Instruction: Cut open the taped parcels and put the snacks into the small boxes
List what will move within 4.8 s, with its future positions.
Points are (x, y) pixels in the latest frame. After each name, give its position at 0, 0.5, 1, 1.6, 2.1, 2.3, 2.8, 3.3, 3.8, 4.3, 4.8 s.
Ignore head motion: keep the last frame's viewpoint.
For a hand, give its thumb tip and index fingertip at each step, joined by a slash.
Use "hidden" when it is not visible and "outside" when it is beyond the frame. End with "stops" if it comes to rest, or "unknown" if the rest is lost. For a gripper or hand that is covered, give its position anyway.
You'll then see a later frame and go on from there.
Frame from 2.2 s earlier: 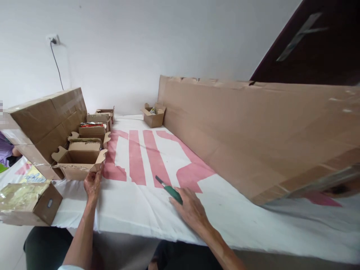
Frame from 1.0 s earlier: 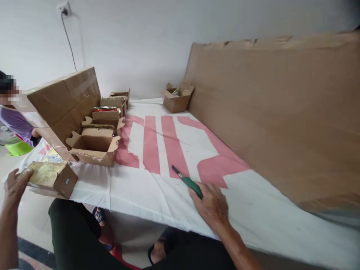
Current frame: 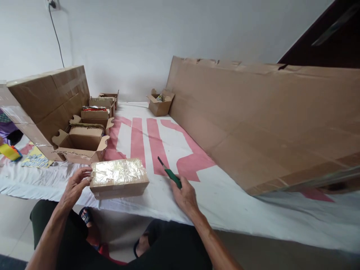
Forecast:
green utility knife: (170, 174) (155, 171) (157, 173) (156, 172) (156, 172) (155, 172) (152, 172) (152, 172) (153, 173) (152, 172) (140, 165)
taped cardboard parcel: (119, 178) (126, 180) (132, 182) (128, 179) (127, 179) (125, 178) (122, 178) stops
left hand: (92, 177)/(92, 171) (98, 180)/(97, 174) (100, 184)/(99, 178) (103, 176)/(99, 171) (101, 175)/(102, 173) (100, 174)/(102, 168) (96, 173)/(96, 176) (94, 179)/(95, 180) (95, 176)/(99, 183) (102, 176)/(102, 171) (100, 179)/(101, 173)
right hand: (170, 179)/(171, 177) (153, 175)/(152, 174) (155, 180)/(155, 178) (155, 177)/(154, 177) (155, 178)/(154, 176) (153, 178)/(152, 176) (151, 177)/(150, 176) (151, 178)/(150, 176) (151, 178)/(150, 175) (150, 178)/(149, 175) (144, 167)/(138, 167)

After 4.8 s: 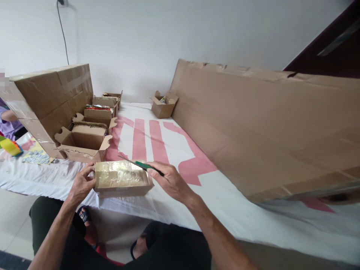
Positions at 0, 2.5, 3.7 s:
green utility knife: (143, 166) (119, 175) (146, 172)
taped cardboard parcel: (123, 178) (131, 185) (137, 187)
left hand: (102, 178)/(103, 172) (104, 194)/(107, 179) (107, 181)/(116, 173)
right hand: (148, 168)/(141, 168) (123, 171)/(133, 177) (150, 171)/(157, 179)

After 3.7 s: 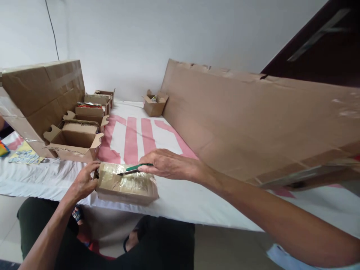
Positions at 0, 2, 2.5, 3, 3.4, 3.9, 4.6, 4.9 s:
green utility knife: (134, 169) (136, 167) (144, 166) (178, 163) (163, 177) (169, 183) stops
taped cardboard parcel: (127, 184) (122, 178) (122, 174) (121, 173) (119, 173) (117, 173) (113, 180) (112, 182)
left hand: (98, 180)/(107, 171) (92, 176)/(103, 166) (94, 174)/(104, 165) (99, 172)/(104, 164) (101, 173)/(101, 165) (102, 179)/(98, 156) (97, 191)/(96, 160) (98, 182)/(96, 164)
right hand: (138, 168)/(145, 175) (142, 169)/(138, 168) (149, 169)/(146, 170) (184, 162)/(180, 162) (164, 180)/(163, 175) (138, 184)/(138, 172) (133, 190)/(132, 188) (125, 178)/(122, 182)

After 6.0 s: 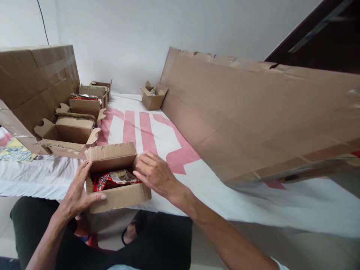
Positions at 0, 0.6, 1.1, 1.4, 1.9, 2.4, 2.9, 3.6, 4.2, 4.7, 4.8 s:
red snack bag: (114, 180) (106, 182) (109, 185) (109, 183) (118, 158) (113, 141) (110, 133) (115, 131) (116, 132) stops
left hand: (104, 192)/(93, 161) (103, 190)/(94, 163) (103, 188)/(95, 165) (102, 186)/(94, 163) (100, 172)/(94, 152) (102, 155)/(102, 144) (108, 145)/(107, 137) (110, 146)/(109, 136) stops
right hand: (134, 170)/(136, 172) (124, 179)/(125, 181) (122, 181)/(124, 180) (120, 167)/(120, 173) (126, 140)/(129, 145) (123, 131)/(126, 135) (118, 134)/(118, 135) (120, 135)/(122, 138) (121, 136)/(122, 139) stops

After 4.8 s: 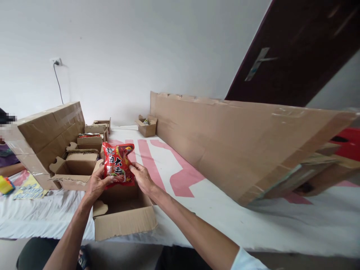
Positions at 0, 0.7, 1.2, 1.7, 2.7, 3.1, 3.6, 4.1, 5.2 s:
red snack bag: (118, 164) (119, 164) (124, 167) (127, 190) (170, 157) (181, 153) (160, 159) (153, 164) (164, 165)
small open cardboard box: (75, 173) (75, 173) (75, 173) (75, 173) (78, 170) (78, 171) (78, 169) (77, 167) (83, 164)
left hand: (115, 176)/(114, 167) (116, 178)/(115, 168) (118, 187)/(118, 174) (93, 201)/(95, 200) (89, 180)/(84, 186) (89, 183)/(84, 188) unknown
right hand: (126, 165)/(127, 167) (127, 169)/(125, 169) (132, 173)/(128, 174) (140, 187)/(135, 189) (172, 166)/(169, 163) (179, 163)/(178, 159) (162, 166)/(162, 166) (158, 169)/(156, 169) (166, 173)/(166, 174)

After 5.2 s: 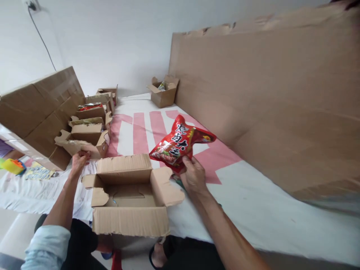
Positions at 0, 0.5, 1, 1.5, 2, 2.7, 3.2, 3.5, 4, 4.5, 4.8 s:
red snack bag: (180, 144) (168, 134) (153, 121) (73, 147) (81, 159) (83, 155) stops
small open cardboard box: (83, 146) (94, 145) (89, 145) (85, 143) (81, 141) stops
left hand: (93, 151)/(89, 155) (97, 151)/(96, 153) (87, 155)/(87, 155) (68, 157)/(61, 144) (76, 166)/(73, 163) (87, 161)/(72, 157) (88, 160)/(75, 155) (88, 161)/(75, 154) (87, 161)/(75, 154) (85, 159)/(74, 155) (85, 159)/(75, 155)

